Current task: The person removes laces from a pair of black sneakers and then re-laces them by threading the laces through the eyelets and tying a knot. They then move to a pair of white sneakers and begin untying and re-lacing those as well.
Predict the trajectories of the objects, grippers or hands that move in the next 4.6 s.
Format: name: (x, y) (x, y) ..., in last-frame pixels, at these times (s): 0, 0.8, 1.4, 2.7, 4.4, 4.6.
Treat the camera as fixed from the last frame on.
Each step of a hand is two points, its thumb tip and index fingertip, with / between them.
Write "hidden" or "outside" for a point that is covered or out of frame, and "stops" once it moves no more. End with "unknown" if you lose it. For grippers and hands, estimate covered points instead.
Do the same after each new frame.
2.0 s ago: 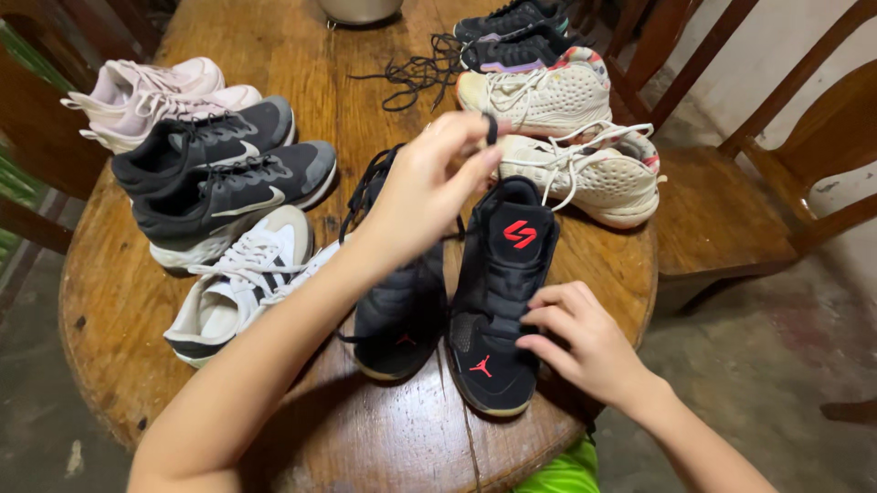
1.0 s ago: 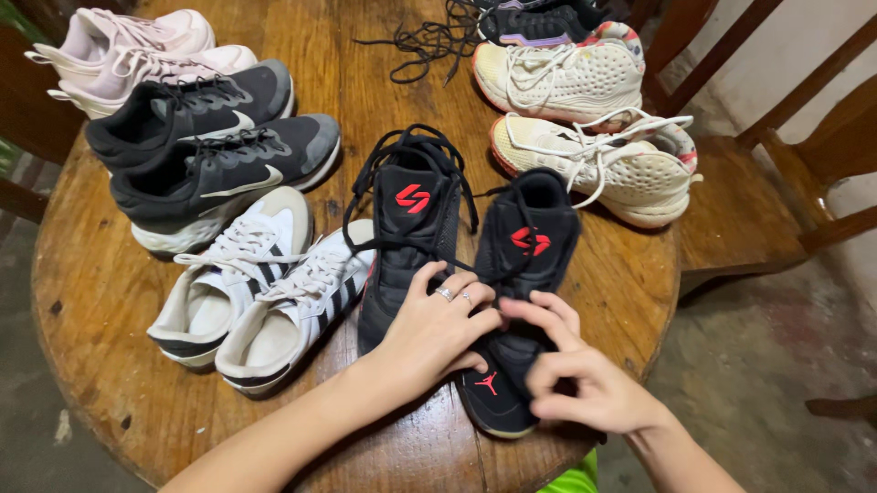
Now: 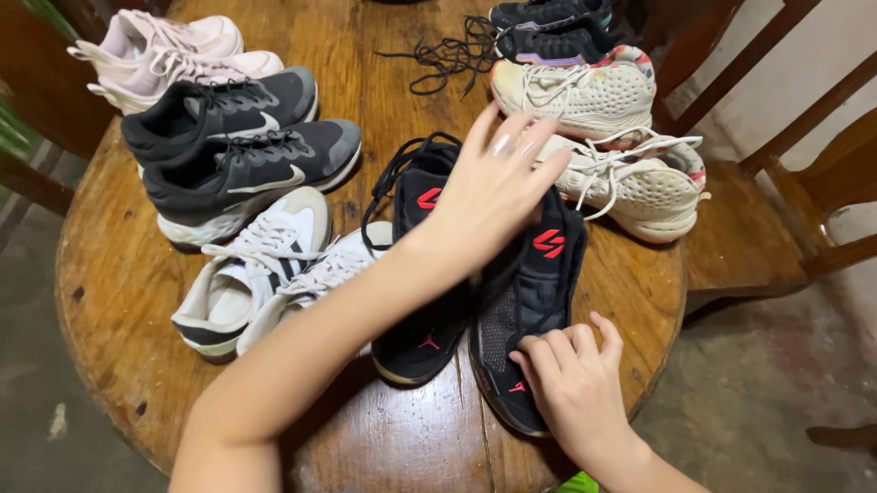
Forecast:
black shoelace: (500, 267) (489, 138) (514, 260) (508, 259) (607, 379) (616, 363)
left hand: (538, 197)/(565, 148) (426, 112)/(454, 95) (524, 390)/(551, 331) (515, 370)/(531, 284) (516, 377)/(534, 291) (520, 380)/(535, 293)
right hand: (516, 354)/(526, 343) (520, 360)/(530, 349) (523, 363)/(533, 352) (521, 376)/(530, 352) (660, 394)/(646, 391) unknown

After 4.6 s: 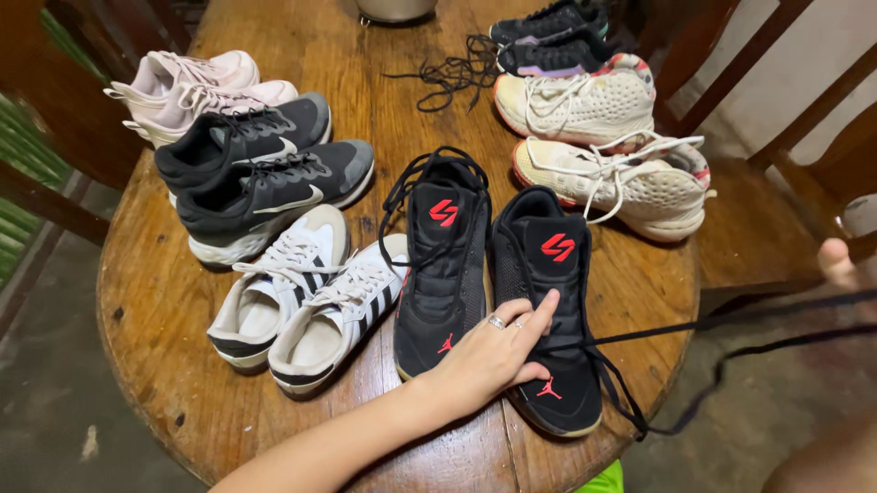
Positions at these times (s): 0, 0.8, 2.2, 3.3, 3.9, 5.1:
black sneaker with red logos: (544, 308) (543, 299) (545, 302) (549, 299) (544, 304) (554, 292)
black shoelace: (638, 356) (663, 314) (598, 398) (644, 425) (624, 456) (630, 403)
left hand: (543, 379)/(554, 292) (543, 384)/(543, 283) (539, 355)/(528, 375) (543, 373)/(543, 369) (549, 414)/(510, 306) (603, 385)/(624, 349)

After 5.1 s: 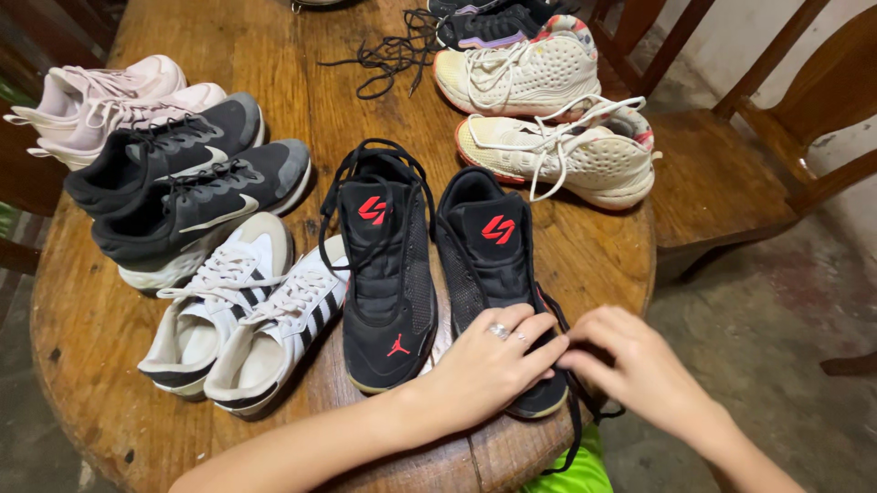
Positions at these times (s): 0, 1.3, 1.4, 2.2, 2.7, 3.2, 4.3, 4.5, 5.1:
black sneaker with red logos: (495, 285) (497, 294) (497, 294) (498, 288) (503, 286) (509, 295) (505, 302) (501, 321) (501, 321)
black shoelace: (573, 390) (370, 283) (370, 286) (383, 322) hidden hidden outside outside (739, 212)
left hand: (543, 376)/(558, 338) (110, 172)/(137, 174) (108, 166)/(112, 160) (567, 372)/(582, 269) (557, 375)/(573, 270) (547, 379)/(551, 264) (551, 372)/(556, 310) (610, 342)/(597, 257) (567, 219)/(534, 242)
right hand: (569, 357)/(577, 341) (587, 334)/(592, 329) (556, 348)/(574, 340) (566, 348)/(575, 347) unknown

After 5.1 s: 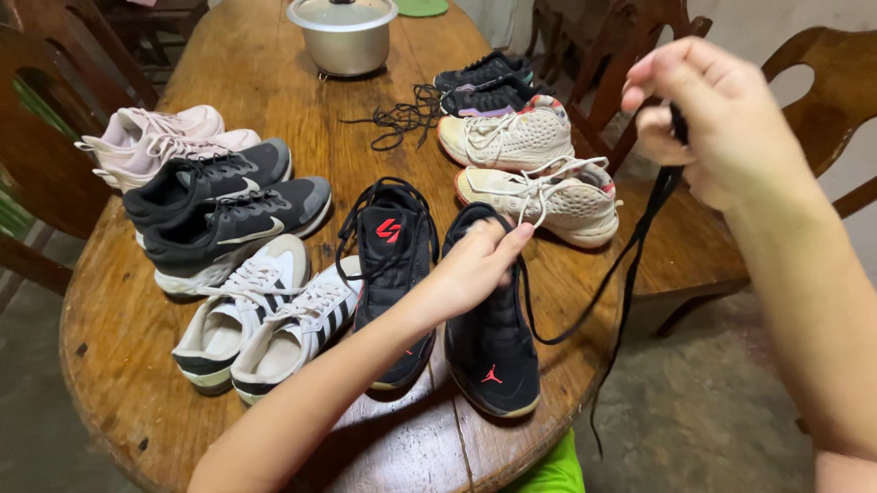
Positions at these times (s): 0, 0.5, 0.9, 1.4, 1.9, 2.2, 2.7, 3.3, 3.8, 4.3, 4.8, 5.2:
black sneaker with red logos: (488, 315) (488, 315) (488, 315) (488, 315) (488, 315) (480, 308) (499, 285) (521, 275) (512, 280) (521, 277) (500, 250) (500, 250)
black sneaker with red logos: (393, 271) (393, 271) (393, 271) (393, 271) (393, 271) (393, 271) (393, 271) (398, 277) (424, 284) (426, 252) stops
black shoelace: (650, 212) (636, 170) (523, 80) (520, 189) (535, 222) (554, 262) (474, 212) (469, 202) stops
white sneaker with black stripes: (297, 326) (297, 326) (297, 326) (297, 326) (297, 326) (297, 326) (297, 326) (297, 326) (297, 326) (297, 326) (297, 326) (337, 295)
white sneaker with black stripes: (243, 311) (243, 311) (243, 311) (243, 311) (243, 311) (243, 311) (243, 311) (243, 311) (243, 311) (243, 311) (243, 311) (285, 288)
left hand: (537, 226)/(512, 248) (641, 202)/(650, 226) (458, 75)/(470, 112) (558, 50)/(577, 63) (433, 223)/(422, 201) (473, 323)/(446, 249) (504, 309)/(471, 229) (406, 230)/(387, 198) (430, 230)/(404, 204) (281, 227)/(276, 220) (265, 296)/(249, 293) (264, 320)/(262, 302)
right hand: (661, 55)/(643, 77) outside/(699, 14) (707, 117)/(697, 116) (499, 218)/(489, 179) (533, 207)/(524, 197) (518, 227)/(504, 219) (513, 235)/(506, 195) (527, 244)/(527, 200) (520, 257)/(511, 214) (509, 270)/(496, 229) (442, 331)/(422, 306) (357, 357)/(332, 347)

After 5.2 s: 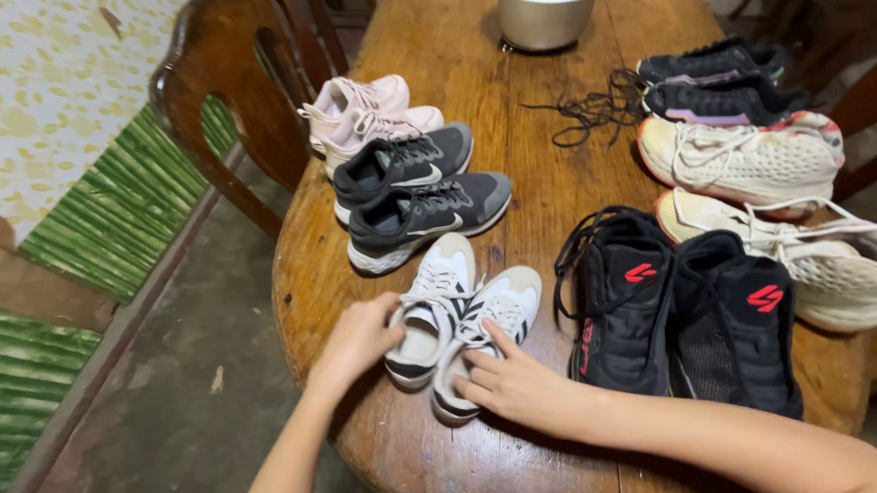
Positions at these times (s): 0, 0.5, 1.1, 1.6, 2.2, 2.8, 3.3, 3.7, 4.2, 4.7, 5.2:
white sneaker with black stripes: (488, 336) (478, 324) (494, 324) (504, 306) (505, 300) (497, 307) (479, 347) (480, 344) (481, 336) (486, 347) (494, 348)
white sneaker with black stripes: (432, 308) (423, 325) (420, 341) stops
white shoelace: (495, 312) (495, 312) (495, 312) (505, 284) (510, 287) (501, 291) (455, 302) (470, 316) (538, 320) (496, 329) (511, 332)
left hand: (400, 328)/(398, 307) (411, 359)/(391, 339) (463, 305)/(451, 293) (505, 336)/(502, 321) (496, 327)/(495, 316) (504, 320)/(508, 316) (441, 245)/(458, 234) (471, 302)/(463, 298) (476, 320)/(470, 311) (475, 315)/(476, 299) (464, 312)/(462, 303)
right hand: (490, 398)/(467, 381) (522, 385)/(511, 375) (540, 320)/(537, 307) (528, 331)/(522, 301) (521, 331)/(522, 299) (518, 332)/(508, 306) (496, 361)/(499, 326) (501, 339)/(506, 330) (609, 290)/(609, 283) (528, 334)/(540, 326) (524, 360)/(536, 364)

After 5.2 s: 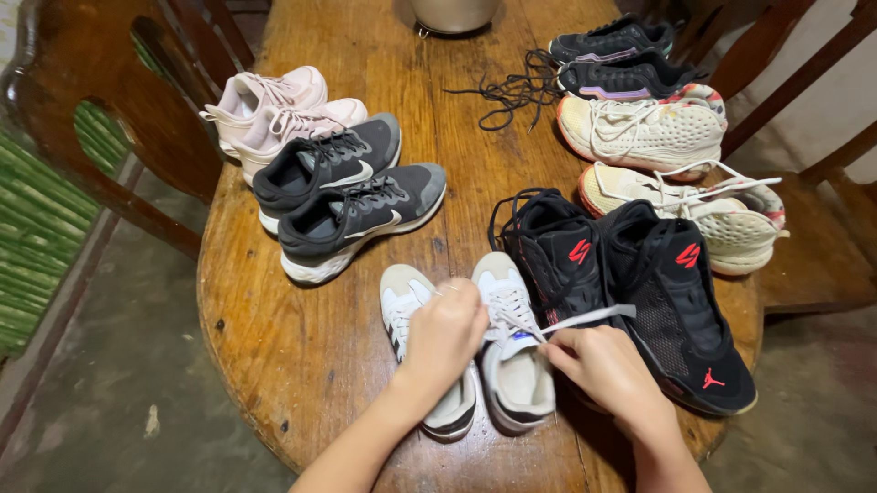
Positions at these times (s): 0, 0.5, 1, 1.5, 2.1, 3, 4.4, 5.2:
white shoelace: (534, 326) (512, 315) (457, 302) (491, 314) (494, 317) (514, 292) (502, 310) (495, 312)
left hand: (481, 311)/(478, 303) (504, 324)/(500, 318) (417, 258)/(404, 239) (501, 351)/(499, 282) (493, 347)/(503, 277) (501, 325)/(505, 309) (478, 307)/(478, 304) (497, 357)/(483, 324)
right hand: (544, 349)/(554, 350) (524, 338)/(536, 338) (520, 340)/(540, 336) (511, 342)/(510, 322) (502, 344)/(512, 326) (517, 340)/(538, 319) (522, 343)/(534, 317) (502, 348)/(503, 321)

